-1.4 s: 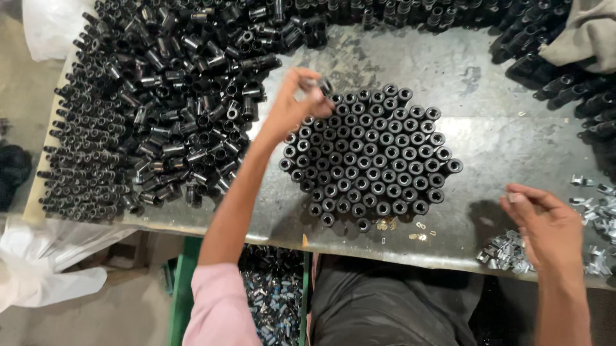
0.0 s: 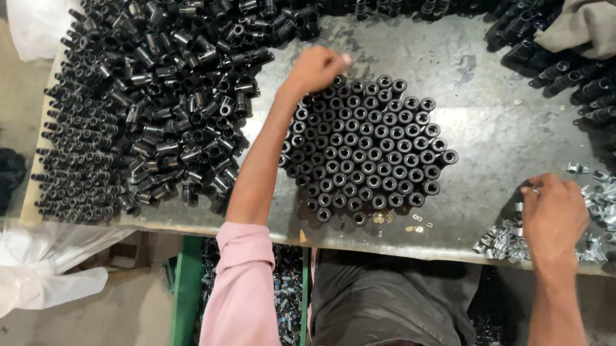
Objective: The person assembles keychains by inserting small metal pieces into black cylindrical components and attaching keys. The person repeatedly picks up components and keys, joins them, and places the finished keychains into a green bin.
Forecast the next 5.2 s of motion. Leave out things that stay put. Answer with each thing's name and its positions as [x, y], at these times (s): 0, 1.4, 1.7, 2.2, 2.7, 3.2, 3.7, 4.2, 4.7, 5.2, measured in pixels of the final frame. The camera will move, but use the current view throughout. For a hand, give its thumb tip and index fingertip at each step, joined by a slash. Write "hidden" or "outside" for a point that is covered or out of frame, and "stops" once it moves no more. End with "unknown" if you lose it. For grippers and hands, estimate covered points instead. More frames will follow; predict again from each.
black cylindrical housing: hidden [355, 155] [325, 78] [306, 96] stops
black cylindrical housing: hidden hidden hidden hidden [368, 120] [396, 180] [399, 206] [396, 206] [380, 213] [383, 208]
left hand: [346, 61]/[335, 67] [362, 160]/[354, 142] [340, 77]/[334, 72] [296, 98]/[304, 97] [311, 93]/[327, 68] [400, 194]/[398, 170] [412, 218]/[393, 209] [400, 218]/[392, 196] [402, 218]/[377, 212] [395, 218]/[383, 206]
right hand: [525, 187]/[535, 186] [382, 218]/[387, 184] [389, 211]/[384, 194] [337, 69]/[337, 61] [382, 117]/[380, 110] [412, 182]/[406, 168] [407, 211]/[401, 198] [410, 200]/[397, 190] [399, 213]/[387, 202] [405, 212]/[397, 210]

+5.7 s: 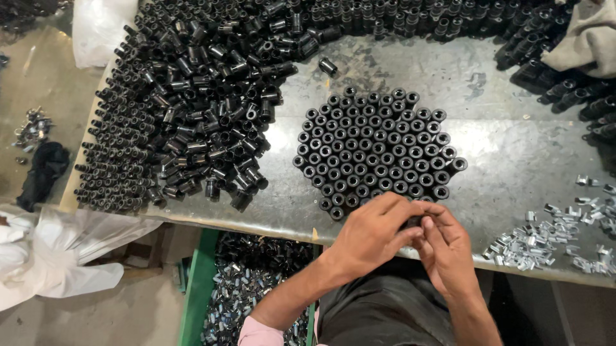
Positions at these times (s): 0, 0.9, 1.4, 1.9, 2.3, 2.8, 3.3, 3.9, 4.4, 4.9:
black cylindrical housing: [414, 222] [486, 223] [423, 185] [408, 184] [407, 190] [396, 90] [390, 85] stops
black cylindrical housing: [327, 66] [327, 66] [327, 66] [327, 66] [327, 66] [327, 66] [330, 73] [391, 182] [394, 186] [404, 193]
small silver metal clip: hidden hidden [462, 203] [421, 178] hidden hidden hidden hidden hidden hidden
small silver metal clip: hidden hidden hidden hidden hidden hidden [525, 210] [399, 195] hidden hidden
left hand: [418, 234]/[423, 208] [475, 234]/[495, 200] [426, 196]/[422, 174] [406, 193]/[414, 170] [406, 204]/[411, 179] [389, 86]/[381, 86] [338, 85]/[334, 70] [389, 198]/[394, 177] [397, 202]/[392, 182] [405, 208]/[401, 189]
right hand: [429, 217]/[418, 204] [467, 222]/[474, 213] [462, 208]/[469, 197] [425, 191]/[425, 180] [428, 224]/[425, 200] [529, 219]/[537, 221] [522, 205]/[531, 207] [408, 199]/[408, 188] [397, 214]/[405, 190] [405, 212]/[409, 194]

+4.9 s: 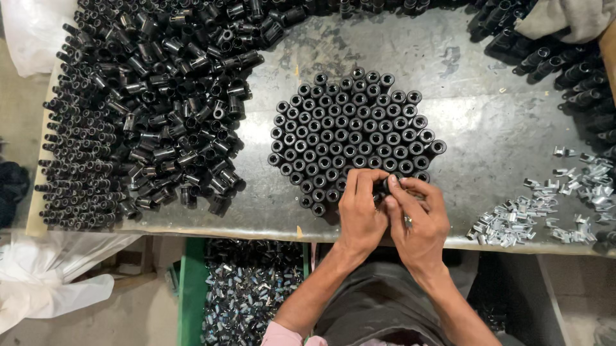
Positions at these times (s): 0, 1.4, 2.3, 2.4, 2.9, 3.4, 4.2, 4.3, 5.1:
black cylindrical housing: hidden [288, 17] [336, 145] [350, 157] [354, 192] [369, 201] [331, 154] [305, 121] [306, 78]
small silver metal clip: hidden hidden [409, 177] [375, 175] hidden hidden hidden hidden hidden
left hand: [388, 193]/[383, 173] [296, 38]/[298, 20] [344, 151]/[339, 132] [353, 164]/[352, 142] [349, 201]/[370, 179] [362, 214]/[378, 192] [327, 165]/[331, 142] [306, 133]/[308, 110] [273, 39]/[272, 28]
right hand: [389, 197]/[391, 178] [500, 185]/[507, 181] [419, 181]/[420, 170] [385, 178]/[384, 167] [378, 204]/[365, 193] [380, 223]/[373, 203] [454, 186]/[464, 170] [461, 194]/[473, 182] [469, 206]/[468, 197]

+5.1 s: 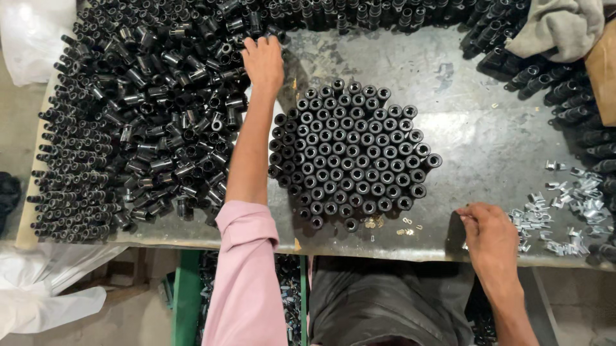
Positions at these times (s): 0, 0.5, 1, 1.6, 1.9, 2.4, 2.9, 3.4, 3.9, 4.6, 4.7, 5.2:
black cylindrical housing: [264, 38] [346, 163] [349, 189] [336, 193] [333, 201] [284, 85] hidden hidden hidden hidden hidden hidden
small silver metal clip: hidden [383, 181] [358, 189] [340, 187] hidden hidden hidden hidden hidden hidden hidden hidden
left hand: [275, 56]/[274, 46] [350, 168]/[340, 152] [345, 194]/[346, 177] [334, 200]/[329, 184] [333, 201]/[325, 188] [287, 91]/[284, 77] [189, 149]/[200, 156] [255, 286]/[228, 308] [248, 270]/[232, 291] [265, 260]/[259, 266] [264, 262]/[262, 265] [263, 269]/[259, 270]
right hand: [464, 217]/[463, 209] [390, 189]/[387, 177] [362, 188]/[362, 181] [347, 192]/[346, 182] [342, 203]/[338, 188] [342, 262]/[331, 247] [297, 288]/[288, 271] [265, 264]/[258, 227] [264, 281]/[251, 229] [258, 288]/[245, 233] [256, 289]/[245, 238] [255, 288]/[251, 250]

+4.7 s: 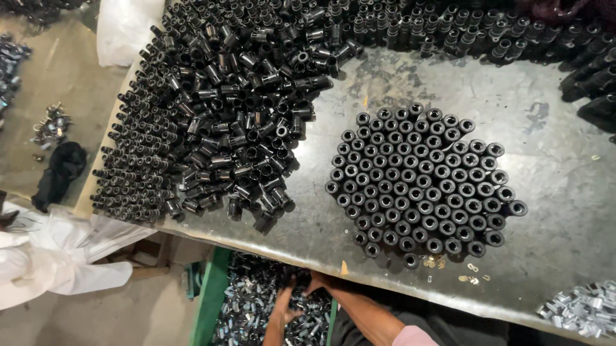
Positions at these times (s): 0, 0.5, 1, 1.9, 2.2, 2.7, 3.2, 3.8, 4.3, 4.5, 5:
handful of lock cores with keys: hidden [302, 298] [248, 281] [273, 209] [291, 202] [291, 202] [291, 202] [291, 202] [291, 202] [291, 202] hidden
handful of lock cores with keys: hidden hidden hidden hidden hidden hidden hidden [266, 308] [232, 262] [261, 216] [291, 201]
left hand: [295, 273]/[290, 273] [292, 280]/[286, 277] [247, 292]/[243, 263] [244, 217]/[237, 195] [248, 270]/[248, 284] [270, 258]/[271, 263] [287, 251]/[284, 253] [274, 285]/[267, 269] [258, 210]/[251, 181] [251, 161]/[266, 156] [256, 160]/[244, 141]
right hand: [287, 303]/[283, 246] [287, 303]/[286, 259] [255, 308]/[256, 259] [290, 215]/[288, 175] [278, 330]/[273, 308] [302, 269]/[302, 243] [305, 269]/[303, 236] [266, 316]/[266, 273] [248, 243]/[263, 185] [265, 204]/[287, 146] [290, 219]/[279, 188]

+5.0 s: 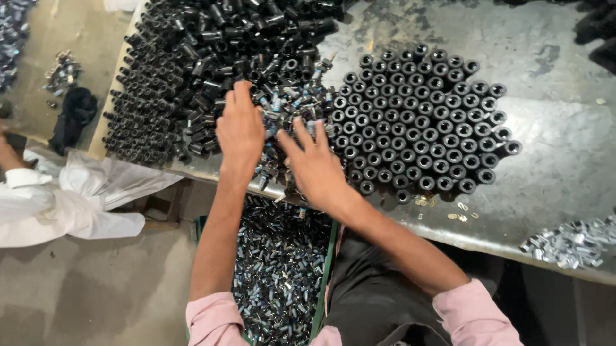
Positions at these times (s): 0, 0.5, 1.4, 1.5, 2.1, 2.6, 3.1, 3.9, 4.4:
handful of lock cores with keys: [287, 117] [331, 128] [312, 131] stops
grey lock core with key: hidden hidden hidden hidden [352, 185] [407, 207] [422, 205] [432, 217] [441, 227]
left hand: [260, 109]/[248, 88] [318, 136]/[322, 118] [348, 139]/[340, 134] [346, 137]/[338, 131] [351, 188]/[357, 181] [396, 207]/[405, 200] [411, 213]/[417, 203] [428, 228]/[426, 215] [438, 235]/[434, 226]
right hand: [291, 164]/[281, 134] [417, 256]/[412, 243] [418, 248]/[421, 220] [422, 245]/[423, 223] [440, 229]/[438, 220] [435, 223]/[434, 213] [434, 208]/[444, 197] [442, 216]/[454, 217] [445, 226]/[441, 214]

